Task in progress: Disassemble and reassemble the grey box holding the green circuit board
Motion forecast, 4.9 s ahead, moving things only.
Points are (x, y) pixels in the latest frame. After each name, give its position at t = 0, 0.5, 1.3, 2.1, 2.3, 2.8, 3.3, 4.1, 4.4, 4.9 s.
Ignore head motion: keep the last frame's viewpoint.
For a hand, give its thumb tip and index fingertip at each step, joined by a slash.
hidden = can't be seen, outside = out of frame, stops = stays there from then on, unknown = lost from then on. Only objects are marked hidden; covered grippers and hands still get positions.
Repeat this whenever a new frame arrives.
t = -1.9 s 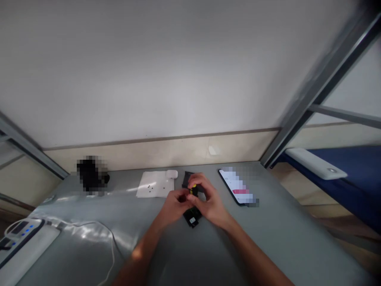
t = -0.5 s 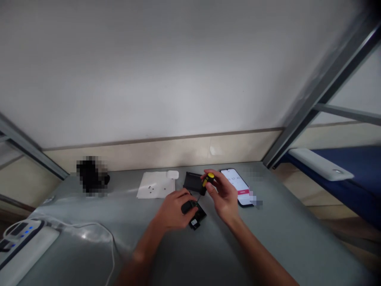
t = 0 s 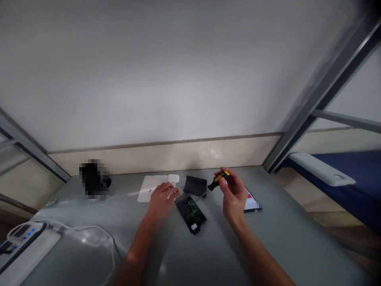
black and yellow screwdriver: (214, 183) (211, 190) (206, 189) (207, 245) (216, 236) stops
green circuit board: (192, 214) (192, 214) (202, 234) (196, 260) (210, 241) (211, 239) (208, 239) (205, 233) (205, 238) (210, 236)
grey box base tray: (190, 213) (190, 213) (193, 225) (172, 244) (168, 235) (169, 232) (172, 242) (176, 248) (173, 248) (170, 241)
left hand: (177, 192)/(179, 196) (165, 189)/(166, 191) (180, 231)/(185, 224) (157, 257)/(160, 250) (157, 252)/(156, 239) (155, 251)/(155, 234) (156, 255)/(159, 250) (160, 267)/(166, 246) (160, 262)/(163, 254) (159, 255)/(159, 237)
right hand: (220, 178)/(221, 172) (206, 179)/(201, 176) (201, 189)/(197, 185) (199, 247)/(193, 231) (208, 235)/(206, 223) (210, 236)/(207, 215) (212, 233)/(206, 216) (211, 231)/(210, 218) stops

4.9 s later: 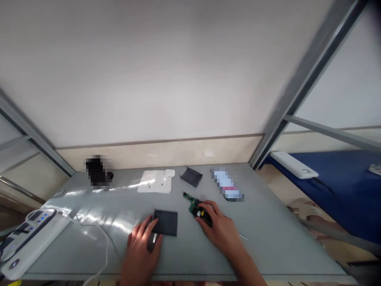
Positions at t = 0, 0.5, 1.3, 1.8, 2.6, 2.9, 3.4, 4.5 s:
black and yellow screwdriver: (207, 218) (206, 219) (207, 218) (201, 225) (192, 223) (191, 222) (192, 224) (185, 183)
green circuit board: (194, 207) (193, 207) (193, 206) (183, 213) (176, 215) (175, 215) (175, 217) (177, 213)
grey box base tray: (166, 222) (164, 222) (166, 211) (170, 212) (170, 216) (170, 216) (171, 217) (175, 215)
left hand: (156, 234)/(156, 220) (153, 233)/(153, 218) (156, 221)/(155, 211) (160, 221)/(157, 202) (162, 225)/(160, 204) (162, 226)/(160, 205) (162, 227)/(161, 206) (156, 185)/(159, 183)
right hand: (201, 217)/(199, 207) (200, 221)/(199, 203) (200, 216)/(199, 206) (192, 223)/(188, 211) (185, 223)/(179, 213) (185, 224)/(179, 216) (186, 225)/(180, 217) (184, 180)/(189, 179)

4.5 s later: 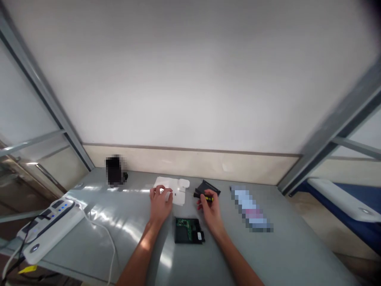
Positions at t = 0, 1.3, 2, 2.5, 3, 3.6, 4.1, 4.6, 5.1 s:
black and yellow screwdriver: (201, 196) (200, 195) (198, 196) (199, 197) (198, 195) (207, 193) (210, 204) (207, 206) (205, 206)
left hand: (169, 192)/(172, 191) (173, 194)/(174, 190) (173, 194)/(175, 194) (173, 195)/(175, 195) (174, 196)/(176, 196) (182, 201)/(185, 203) (188, 217)/(196, 216) (189, 224)/(198, 221) (189, 224)/(197, 220)
right hand: (202, 193)/(206, 193) (202, 192)/(204, 194) (201, 192)/(204, 194) (202, 192)/(204, 195) (200, 193)/(204, 192) (211, 191)/(216, 184) (211, 197)/(214, 191) (207, 201)/(206, 193) (199, 206)/(204, 202)

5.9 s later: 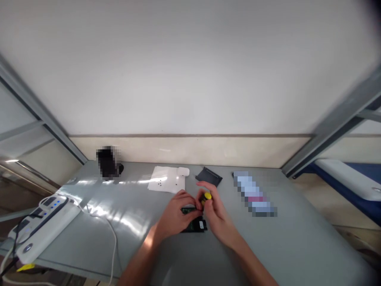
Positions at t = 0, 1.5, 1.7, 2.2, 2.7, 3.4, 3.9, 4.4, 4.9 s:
black and yellow screwdriver: (205, 199) (204, 201) (207, 202) (201, 204) (200, 182) (198, 185) (201, 186) stops
left hand: (201, 209)/(200, 212) (202, 213)/(201, 205) (201, 210)/(205, 211) (200, 212)/(203, 209) (167, 185)/(167, 175) (171, 188)/(172, 179) (174, 186)/(176, 188) stops
right hand: (204, 197)/(196, 190) (200, 200)/(205, 197) (203, 199)/(202, 193) (195, 201)/(198, 201) (206, 185)/(205, 181) (203, 185)/(201, 182) (208, 183)/(206, 181) (209, 183)/(205, 182) (207, 186)/(204, 184)

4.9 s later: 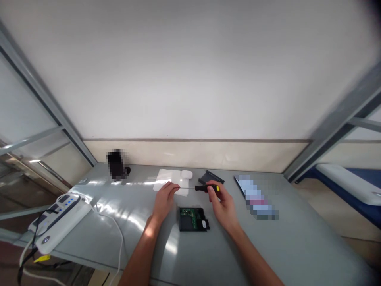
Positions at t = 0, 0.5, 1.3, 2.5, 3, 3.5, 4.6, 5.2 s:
black and yellow screwdriver: (202, 188) (208, 187) (199, 196) (188, 193) stops
tiny black screw: (180, 188) (187, 194) (187, 207) hidden hidden hidden hidden hidden
left hand: (176, 186)/(181, 190) (186, 194)/(189, 198) (181, 189)/(186, 196) (184, 194)/(188, 191) (187, 196)/(189, 190) unknown
right hand: (209, 186)/(207, 185) (213, 186)/(215, 177) (201, 194)/(198, 183) (182, 187)/(185, 189) (183, 188)/(180, 185) (183, 191)/(186, 191) (186, 191)/(187, 187) (184, 191)/(183, 187)

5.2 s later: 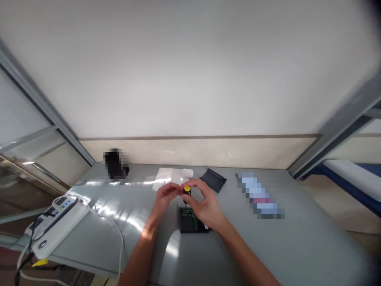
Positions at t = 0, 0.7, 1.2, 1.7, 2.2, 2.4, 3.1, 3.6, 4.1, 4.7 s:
black and yellow screwdriver: (187, 195) (224, 192) (235, 185) (233, 189) (213, 211) (215, 212) (217, 224) (208, 227) (209, 175) (180, 183)
grey box lid: (214, 180) (212, 178) (215, 179) (205, 196) (200, 201) (202, 210) (203, 221) (194, 221) stops
left hand: (180, 191)/(181, 192) (184, 202)/(190, 205) (185, 196)/(189, 197) (197, 200)/(196, 207) (191, 206)/(188, 194) (191, 246)/(188, 203) (184, 235)/(184, 202) (189, 244)/(186, 205) (170, 200)/(171, 190) (158, 187)/(160, 181)
right hand: (184, 193)/(183, 189) (216, 190)/(213, 185) (224, 179)/(222, 174) (217, 181)/(215, 180) (202, 212)/(197, 194) (208, 219)/(197, 205) (217, 236)/(199, 218) (205, 241)/(189, 219) (213, 167)/(209, 168) (179, 184)/(179, 180)

